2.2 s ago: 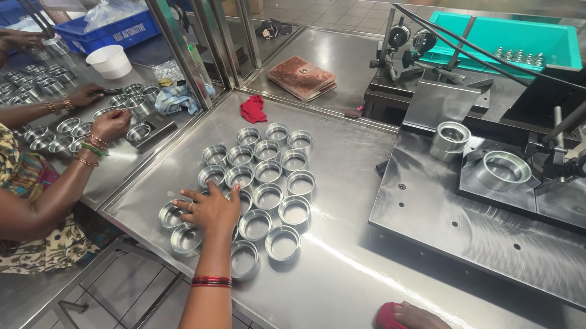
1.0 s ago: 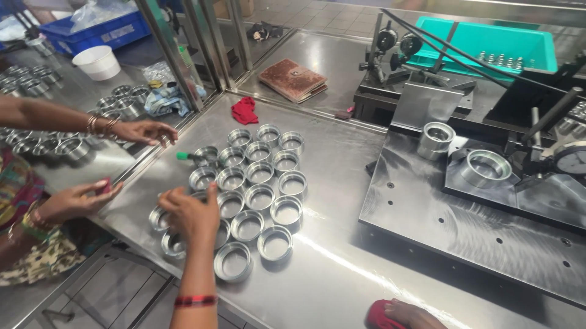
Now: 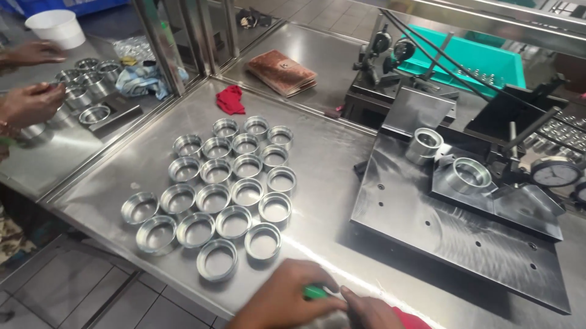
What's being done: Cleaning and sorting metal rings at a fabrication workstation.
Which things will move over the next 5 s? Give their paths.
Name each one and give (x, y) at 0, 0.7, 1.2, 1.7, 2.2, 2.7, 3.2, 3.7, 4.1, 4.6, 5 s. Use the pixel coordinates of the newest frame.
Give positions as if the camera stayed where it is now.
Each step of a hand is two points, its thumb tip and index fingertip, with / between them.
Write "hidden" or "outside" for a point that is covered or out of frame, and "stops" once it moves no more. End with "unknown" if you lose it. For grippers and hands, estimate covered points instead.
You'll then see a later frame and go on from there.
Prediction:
black marker pen: (346, 303) (320, 296) (275, 170) (276, 153) (263, 142) (252, 132) (218, 137) (203, 144) (184, 154) (201, 184) (203, 197)
green marker cap: (314, 292) (147, 221) (86, 201) stops
left hand: (337, 302)/(332, 287) (124, 216)/(146, 212) (99, 197)/(91, 204) (100, 198)/(85, 198) stops
right hand: (351, 312)/(347, 291) (325, 310)/(326, 295) (281, 177)/(274, 161) (280, 158)/(278, 149) (265, 147)/(263, 137) (255, 141)/(251, 134) (222, 141)/(221, 133) (208, 149)/(202, 140) (190, 164)/(181, 155) (213, 192)/(205, 176) (213, 202)/(203, 186)

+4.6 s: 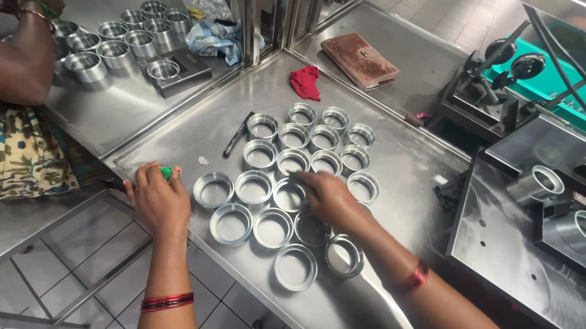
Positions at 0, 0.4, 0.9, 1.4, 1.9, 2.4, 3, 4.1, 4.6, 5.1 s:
black marker pen: (300, 181) (304, 197) (251, 182) (268, 204) (284, 225) (348, 221) (366, 224) (368, 176) (359, 168) (400, 227)
right hand: (308, 191)/(300, 171) (310, 205)/(299, 183) (280, 186)/(253, 179) (297, 214)/(272, 203) (307, 231)/(282, 219) (359, 240)/(344, 213) (376, 244)/(359, 217) (381, 186)/(368, 170) (371, 172)/(360, 164) (410, 234)/(396, 214)

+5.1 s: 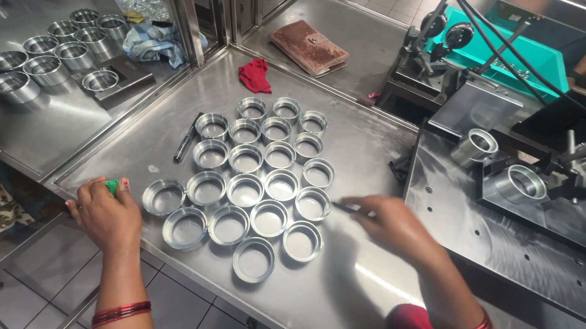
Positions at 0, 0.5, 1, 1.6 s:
black marker pen: (350, 209) (322, 222) (277, 294) (319, 283)
green marker cap: (112, 186) (110, 186) (105, 184) (255, 244)
left hand: (125, 181)/(107, 184) (124, 182)/(108, 184) (117, 179)/(104, 180) (241, 236)/(265, 227)
right hand: (359, 215)/(345, 197) (338, 244)/(325, 217) (299, 328)/(265, 300) (321, 299)/(314, 265)

